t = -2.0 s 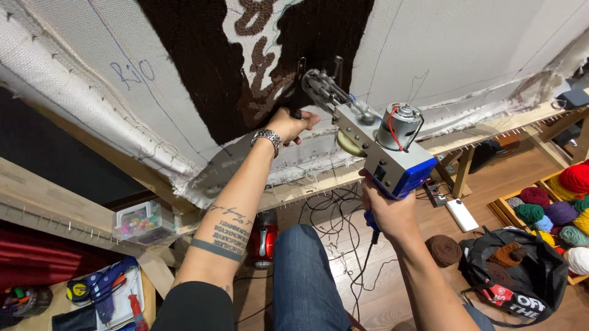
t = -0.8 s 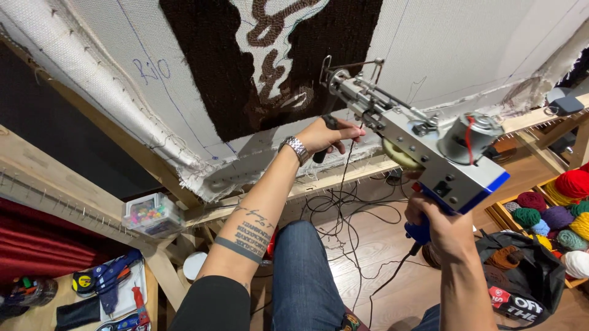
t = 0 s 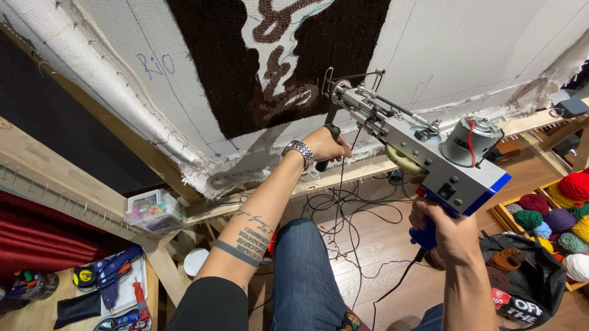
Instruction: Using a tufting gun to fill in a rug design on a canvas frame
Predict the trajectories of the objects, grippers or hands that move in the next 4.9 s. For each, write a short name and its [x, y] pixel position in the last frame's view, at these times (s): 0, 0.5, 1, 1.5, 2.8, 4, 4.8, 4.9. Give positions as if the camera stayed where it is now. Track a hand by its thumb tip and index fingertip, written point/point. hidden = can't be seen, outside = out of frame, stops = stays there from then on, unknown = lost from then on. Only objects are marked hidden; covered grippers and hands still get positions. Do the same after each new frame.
silver and blue tufting gun: [427, 158] [405, 150] [401, 147] [377, 135] [376, 136] [420, 154] [435, 166] [432, 166]
dark brown yarn strand: [341, 179] [338, 178] [339, 173] [336, 156] [338, 180] [354, 161] [366, 165] [366, 165]
left hand: [350, 155]/[349, 153] [347, 155]/[345, 153] [348, 150]/[343, 149] [340, 129]/[337, 124] [331, 119]/[328, 114] [362, 131]/[362, 129] [327, 103]/[316, 95] [318, 93]/[309, 86]
right hand: [417, 201]/[415, 200] [400, 191]/[401, 194] [397, 186]/[398, 192] [378, 175]/[375, 173] [368, 174]/[366, 191] [410, 192]/[410, 203] [423, 209]/[424, 203] [421, 211]/[422, 203]

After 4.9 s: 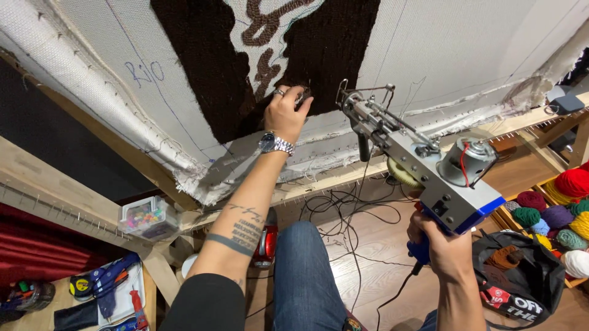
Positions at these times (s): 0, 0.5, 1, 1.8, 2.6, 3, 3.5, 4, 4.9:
silver and blue tufting gun: [427, 171] [422, 173] [416, 171] [423, 180] [427, 197] [423, 203] [426, 205] [428, 203] [403, 163]
dark brown yarn strand: [364, 175] [364, 175] [364, 175] [342, 195] [348, 215] [352, 227] [353, 227] [355, 224] [352, 182]
left hand: [311, 99]/[302, 91] [305, 91]/[304, 92] [343, 146]/[341, 144] [352, 171]/[355, 164] [359, 187]/[350, 173] [347, 204]/[352, 207] [359, 205]/[355, 205] [358, 203]/[357, 200] [330, 145]/[318, 165]
right hand: [417, 217]/[418, 209] [410, 220]/[409, 205] [410, 218]/[408, 209] [428, 226]/[413, 211] [435, 242]/[420, 230] [433, 248]/[422, 234] [436, 251]/[422, 231] [436, 246]/[424, 233] [397, 207]/[396, 208]

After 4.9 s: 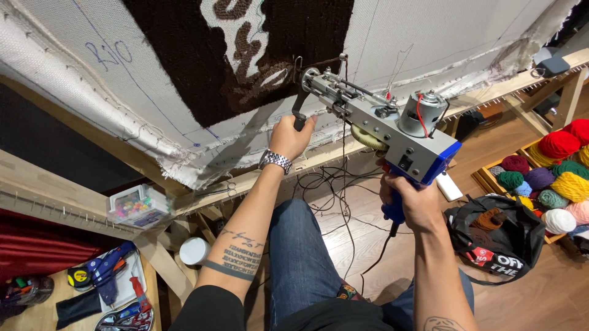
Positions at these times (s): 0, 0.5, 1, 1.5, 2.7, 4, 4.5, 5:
silver and blue tufting gun: [388, 131] [385, 131] [381, 125] [383, 127] [339, 119] stops
left hand: [316, 118]/[304, 139] [310, 117]/[299, 136] [307, 114]/[299, 132] [308, 115]/[301, 133] [278, 95]/[272, 106] [263, 84]/[260, 88] [259, 78]/[256, 87] [259, 77]/[254, 87]
right hand: [383, 177]/[382, 177] [378, 176]/[377, 171] [378, 172]/[376, 165] [377, 172]/[376, 166] [342, 159]/[349, 159] [337, 166]/[348, 150] [328, 164]/[339, 153] [329, 165]/[335, 155]

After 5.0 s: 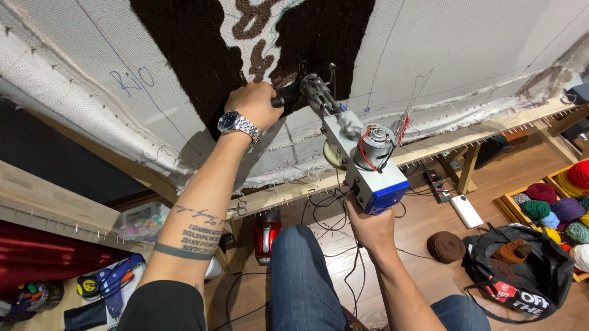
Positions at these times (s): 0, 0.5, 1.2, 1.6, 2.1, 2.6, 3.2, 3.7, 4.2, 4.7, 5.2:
silver and blue tufting gun: [361, 154] [360, 157] [359, 154] [366, 151] [414, 180] [455, 192] [456, 190] [456, 190] [466, 196] [447, 193] [442, 181]
dark brown yarn strand: [341, 193] [341, 193] [341, 193] [341, 193] [341, 193] [391, 214] [380, 218] [398, 212] [398, 212] [398, 212] [373, 207]
left hand: [277, 107]/[271, 117] [274, 105]/[270, 117] [273, 103]/[270, 112] [278, 104]/[273, 111] [356, 153]/[350, 137] [385, 160]/[389, 160] [375, 164]/[379, 152] [326, 105]/[310, 93] [312, 90]/[309, 89] [343, 150]/[336, 140] [368, 156]/[357, 155]
right hand: [345, 201]/[353, 191] [344, 203]/[345, 192] [343, 204]/[345, 194] [348, 200]/[353, 189] [400, 232]/[404, 248] [440, 246]/[438, 227] [439, 251]/[434, 242] [433, 245]/[434, 239] [443, 253]/[436, 231] [432, 253]/[424, 238] [437, 253]/[436, 250]

